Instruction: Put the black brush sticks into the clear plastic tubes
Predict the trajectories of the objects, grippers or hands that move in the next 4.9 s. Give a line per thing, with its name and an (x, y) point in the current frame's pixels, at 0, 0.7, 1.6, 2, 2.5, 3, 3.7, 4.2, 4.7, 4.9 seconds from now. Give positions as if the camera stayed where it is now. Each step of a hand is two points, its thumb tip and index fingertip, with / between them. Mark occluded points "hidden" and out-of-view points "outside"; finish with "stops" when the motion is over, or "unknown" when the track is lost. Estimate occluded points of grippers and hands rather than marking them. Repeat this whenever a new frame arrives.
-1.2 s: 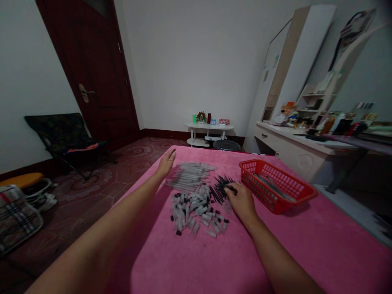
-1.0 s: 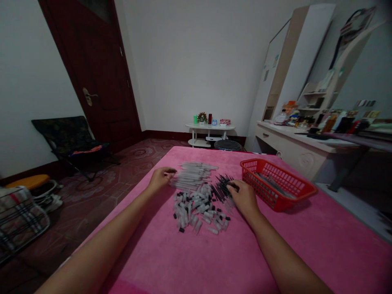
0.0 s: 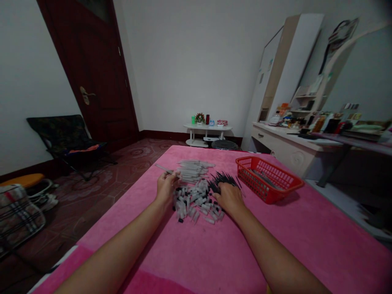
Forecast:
clear plastic tube: (167, 171) (174, 181) stops
black brush stick: hidden (221, 178) (220, 176) (214, 171) (210, 194) (211, 186) (205, 182) stops
left hand: (176, 172)/(173, 172) (186, 182)/(191, 178) (186, 187)/(195, 182) (186, 184)/(191, 179) (184, 182)/(188, 177) (187, 184)/(191, 180) (188, 187)/(194, 183) stops
right hand: (215, 194)/(220, 192) (226, 183)/(223, 184) (229, 181)/(223, 180) (214, 174)/(213, 169) (216, 202)/(213, 199) (216, 190)/(212, 190) (211, 184)/(207, 180) (211, 184)/(206, 181) (211, 184)/(209, 183) (212, 182)/(211, 182)

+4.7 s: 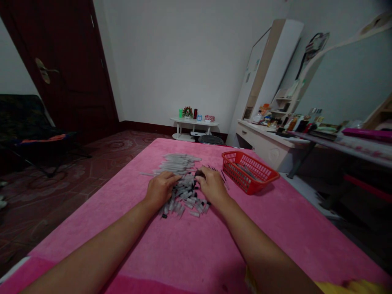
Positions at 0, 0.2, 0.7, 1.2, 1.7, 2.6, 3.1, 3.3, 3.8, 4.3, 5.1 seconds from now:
right hand: (198, 177)/(196, 176) (198, 176)/(198, 175) (196, 175)/(196, 175) (197, 173)/(199, 184) (197, 175)/(199, 182) (196, 177)/(198, 180) (197, 174)/(201, 185) (195, 177)/(198, 181) (196, 176)/(201, 185) (196, 175)/(200, 187) (193, 180)/(197, 189)

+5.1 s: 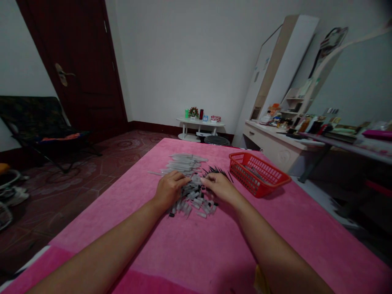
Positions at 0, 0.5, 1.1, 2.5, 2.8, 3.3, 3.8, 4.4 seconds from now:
clear plastic tube: (169, 175) (260, 157) hidden hidden hidden hidden hidden hidden
clear plastic tube: hidden hidden (168, 176) (167, 173) (165, 175) (163, 167) stops
left hand: (183, 183)/(191, 181) (160, 174)/(165, 169) (165, 177)/(165, 176) (171, 176)/(177, 172) (175, 178)/(181, 175) (179, 174)/(175, 170) (174, 167)/(175, 170) (174, 168)/(177, 171)
right hand: (200, 180)/(204, 190) (271, 157)/(272, 155) (227, 174)/(224, 172) (208, 179)/(207, 178) (209, 176)/(208, 174) (210, 194)/(207, 192) (212, 189)/(209, 187) (212, 191)/(215, 189)

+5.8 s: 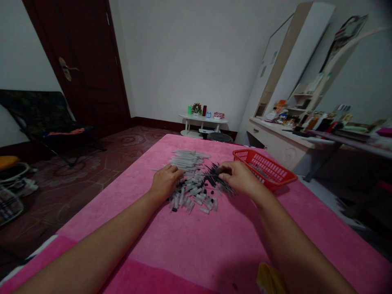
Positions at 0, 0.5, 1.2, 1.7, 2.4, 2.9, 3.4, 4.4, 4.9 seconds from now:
black brush stick: (212, 169) (214, 169) (211, 168) (204, 177) (200, 173) stops
right hand: (222, 176)/(215, 174) (223, 174)/(218, 172) (213, 166)/(212, 166) (211, 181)/(207, 180) (207, 176)/(205, 172) (207, 175)/(204, 173) (207, 172)/(208, 183) (203, 176)/(206, 179) (205, 175)/(207, 182)

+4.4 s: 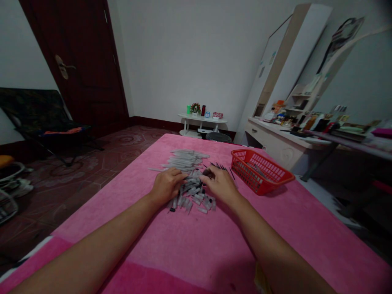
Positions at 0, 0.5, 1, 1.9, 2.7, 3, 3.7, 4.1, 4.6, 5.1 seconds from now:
clear plastic tube: (168, 171) (168, 171) (167, 171) (168, 157) (170, 167) (171, 168) (174, 170) (174, 171) (176, 175) (177, 171)
small clear cap: hidden hidden hidden (195, 183) (202, 172) (199, 178) (198, 176) (199, 177) (198, 185) (201, 175)
left hand: (185, 180)/(187, 178) (185, 180)/(187, 178) (186, 181)/(188, 178) (175, 163)/(177, 161) (180, 167)/(181, 167) (182, 168)/(182, 170) (186, 170)/(184, 173) (188, 172)/(185, 173) (191, 178)/(187, 178) (190, 173)/(187, 175)
right hand: (201, 175)/(204, 179) (203, 175)/(205, 182) (203, 176)/(207, 183) (200, 193)/(192, 187) (201, 175)/(198, 171) (199, 181)/(198, 176) (199, 178)/(195, 174) (201, 177)/(198, 178) (200, 186)/(200, 188) (199, 179)/(201, 184)

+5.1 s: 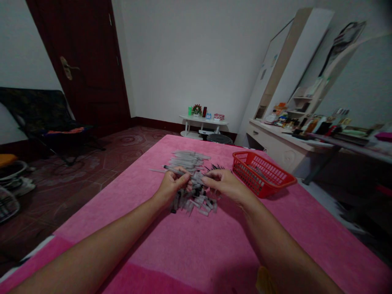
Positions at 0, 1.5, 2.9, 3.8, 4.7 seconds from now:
clear plastic tube: (179, 173) (255, 141) hidden hidden hidden
left hand: (191, 175)/(188, 177) (167, 173)/(169, 172) (174, 174)/(179, 172) (177, 176)/(181, 175) (180, 174)/(184, 171)
right hand: (200, 181)/(202, 186) (249, 143)/(249, 142) (211, 182)/(206, 182) (213, 183)/(207, 183) (207, 188)/(205, 185)

